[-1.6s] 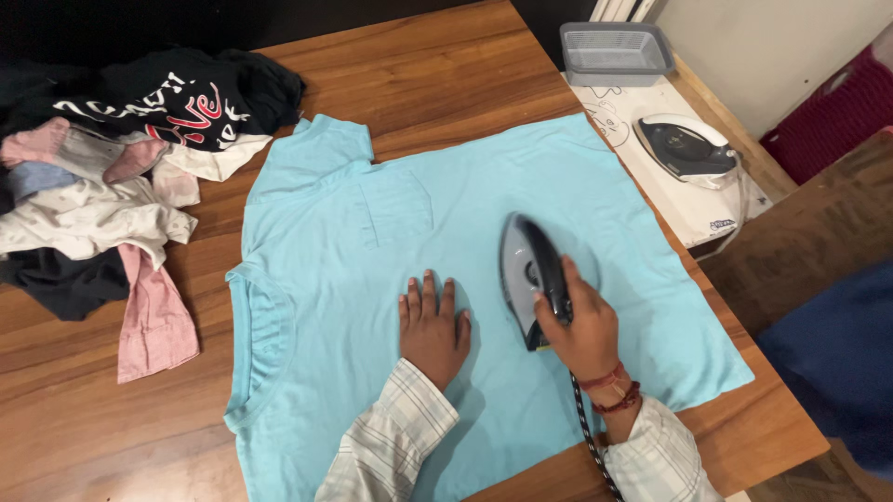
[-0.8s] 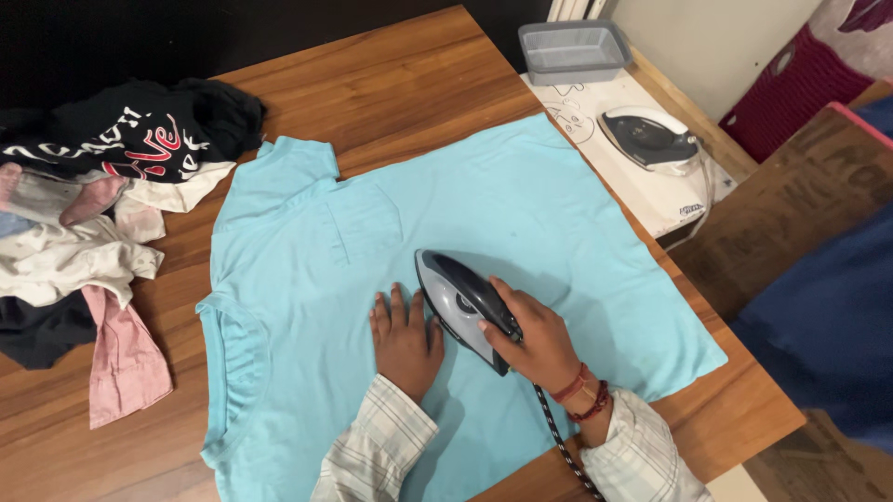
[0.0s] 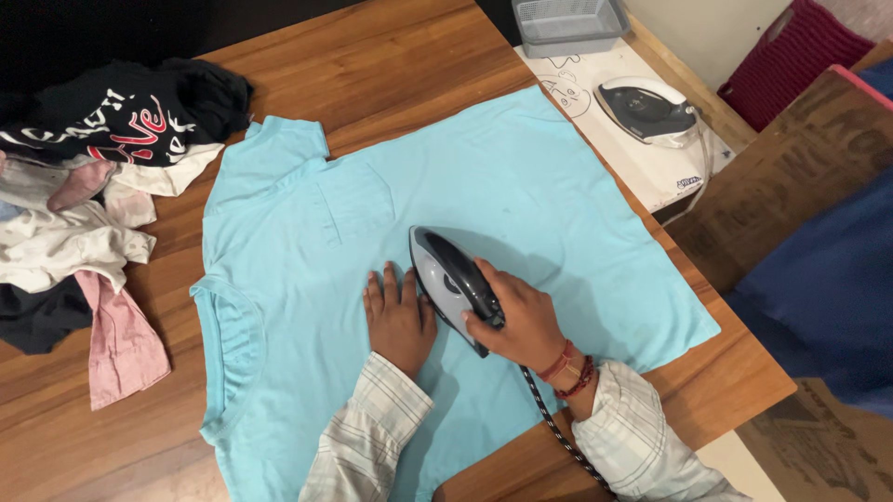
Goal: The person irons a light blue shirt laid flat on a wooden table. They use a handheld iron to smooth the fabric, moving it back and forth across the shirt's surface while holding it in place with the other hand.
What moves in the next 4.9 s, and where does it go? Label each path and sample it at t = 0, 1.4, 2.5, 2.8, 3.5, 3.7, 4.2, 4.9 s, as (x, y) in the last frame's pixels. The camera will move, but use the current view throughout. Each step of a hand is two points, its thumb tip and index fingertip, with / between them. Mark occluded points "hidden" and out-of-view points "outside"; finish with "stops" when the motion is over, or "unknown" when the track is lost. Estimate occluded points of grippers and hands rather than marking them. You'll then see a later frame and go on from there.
black and grey iron: (453, 286) (450, 281) (448, 281) (443, 287) (456, 269) (450, 280) (470, 298) (499, 289)
left hand: (423, 299)/(409, 270) (425, 299)/(409, 269) (423, 298)/(408, 275) (413, 292)/(404, 272) (411, 297)/(389, 270) (426, 301)/(395, 268) (440, 313)/(420, 271) (449, 314)/(431, 277)
right hand: (467, 315)/(480, 258) (486, 307)/(476, 247) (462, 312)/(474, 257) (456, 322)/(470, 269) (469, 284)/(484, 241) (466, 299)/(476, 251) (488, 319)/(503, 268) (515, 312)/(534, 266)

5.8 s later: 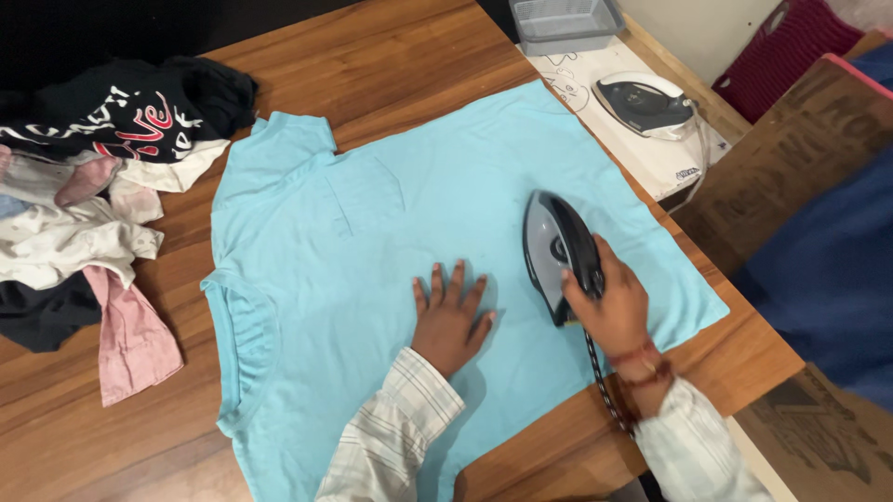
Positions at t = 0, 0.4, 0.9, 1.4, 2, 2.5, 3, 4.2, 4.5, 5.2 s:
black and grey iron: (561, 255) (602, 250) (646, 262) (651, 266) (618, 240) (538, 293) (548, 250) (550, 238) (555, 185) (522, 208)
left hand: (489, 318)/(481, 279) (493, 319)/(485, 282) (493, 319)/(485, 283) (494, 318)/(488, 283) (493, 318)/(485, 282) (507, 327)/(475, 266) (503, 324)/(483, 273) stops
right hand: (564, 275)/(596, 238) (605, 265)/(641, 233) (647, 276)/(689, 252) (653, 282)/(697, 257) (618, 254)/(654, 230) (562, 316)/(576, 271) (568, 266)/(585, 226) (576, 245)/(588, 210) (556, 188)/(582, 164) (520, 214)/(541, 165)

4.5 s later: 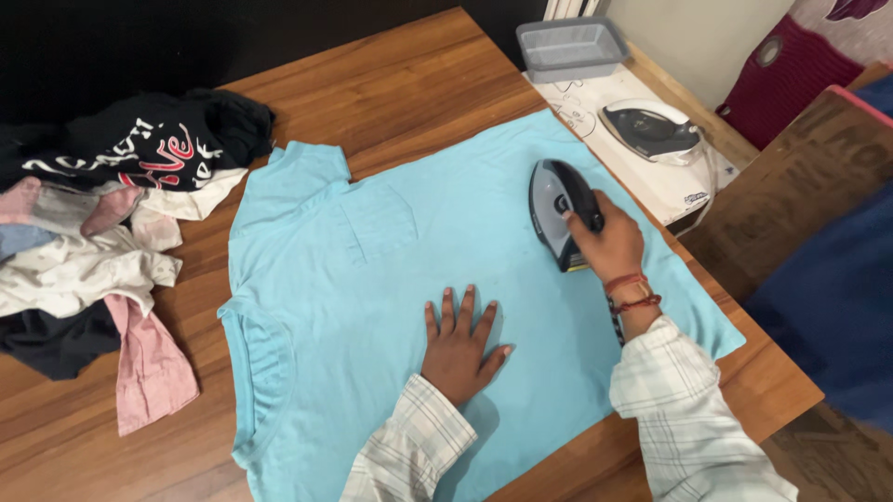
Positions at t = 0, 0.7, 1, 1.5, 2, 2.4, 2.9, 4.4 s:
black and grey iron: (562, 212) (530, 235) (509, 257) (501, 252) (512, 231) (510, 218) (505, 276) (480, 304)
left hand: (508, 348)/(491, 304) (508, 348)/(488, 300) (508, 351)/(491, 302) (510, 349)/(486, 295) (511, 347)/(474, 291) (507, 349)/(483, 299) (507, 353)/(478, 300) (356, 353)/(316, 335)
right hand: (564, 215)/(589, 192) (528, 241)/(548, 192) (513, 269)/(527, 215) (504, 273)/(519, 212) (506, 243)/(532, 189) (504, 223)/(531, 177) (508, 293)/(522, 238) (486, 321)/(496, 266)

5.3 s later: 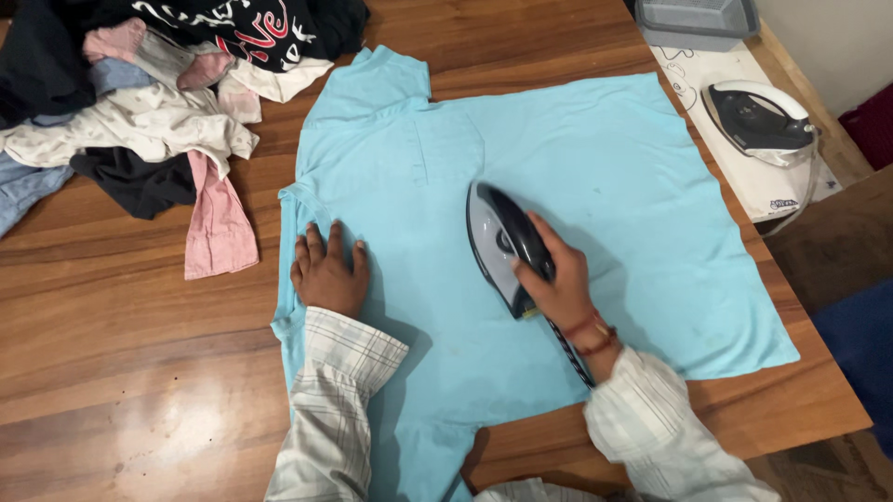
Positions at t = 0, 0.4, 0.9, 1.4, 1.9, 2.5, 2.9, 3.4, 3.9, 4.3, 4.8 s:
black and grey iron: (507, 247) (501, 289) (486, 303) (449, 279) (424, 249) (410, 223) (408, 236) (403, 254) (370, 232) (362, 205) (372, 237)
left hand: (359, 245)/(332, 222) (360, 246)/(336, 223) (354, 247)/(335, 224) (343, 251)/(335, 226) (339, 254)/(330, 232) (352, 257)/(339, 231) (350, 254)/(343, 233) (350, 252)/(346, 232) (341, 249)/(344, 227) stops
right hand: (516, 261)/(530, 210) (523, 308)/(523, 251) (510, 322)/(506, 267) (464, 297)/(466, 244) (431, 258)/(437, 208) (414, 230)/(422, 178) (417, 255)/(425, 193) (408, 288)/(427, 213) (363, 274)/(388, 191) (350, 232)/(375, 158) (367, 271)/(387, 197)

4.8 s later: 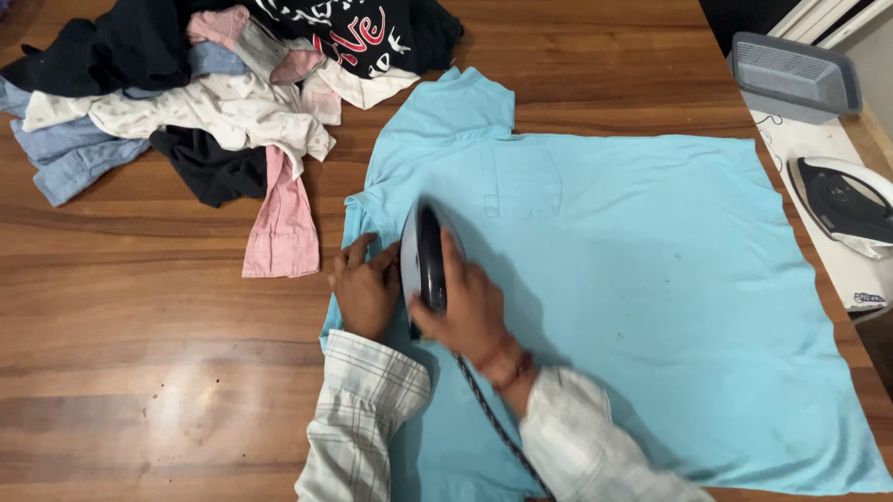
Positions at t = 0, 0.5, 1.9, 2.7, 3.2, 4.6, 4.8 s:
black and grey iron: (426, 265) (478, 323) (509, 350) (581, 311) (551, 300) (622, 268) (629, 303)
left hand: (391, 267)/(398, 245) (396, 264)/(397, 246) (476, 359)/(453, 316) (486, 367)/(464, 321) (546, 325)/(533, 281) outside/(643, 444) outside/(642, 483)
right hand: (414, 298)/(448, 227) (475, 367)/(510, 290) (537, 404)/(556, 335) (605, 353)/(638, 301) (571, 336)/(597, 271) (641, 282)/(673, 243) (649, 326)/(686, 284)

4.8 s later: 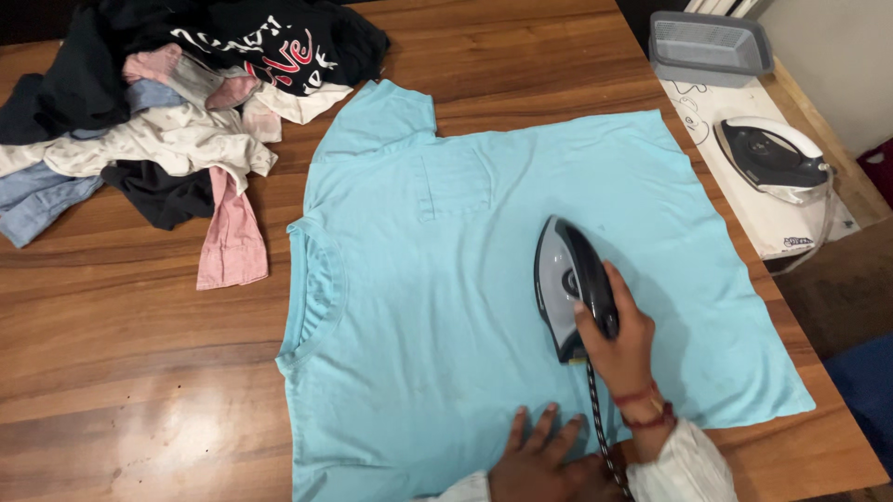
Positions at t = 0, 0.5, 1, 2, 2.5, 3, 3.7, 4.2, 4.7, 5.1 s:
black and grey iron: (573, 287) (574, 321) (574, 321) (574, 321) (534, 264) (504, 285) (443, 308) (410, 322) (401, 332) (409, 358)
light blue t-shirt: (512, 290) (514, 295) (505, 253) (520, 230) stops
left hand: (590, 493)/(595, 454) (470, 305)/(453, 264) (460, 175)/(441, 143) (435, 362)/(403, 317) (435, 380)/(402, 337) (428, 384)/(399, 341) (410, 400)/(377, 358) (388, 405)/(353, 370) (443, 480)/(397, 429) (412, 476)/(407, 453)
right hand: (579, 306)/(607, 263) (643, 245)/(654, 211) (624, 167)/(657, 143) (574, 293)/(617, 238) (538, 293)/(560, 254) (512, 313)/(522, 265) (450, 344)/(459, 292) (412, 358)/(417, 305) (388, 391)/(409, 317) (398, 428)/(421, 355)

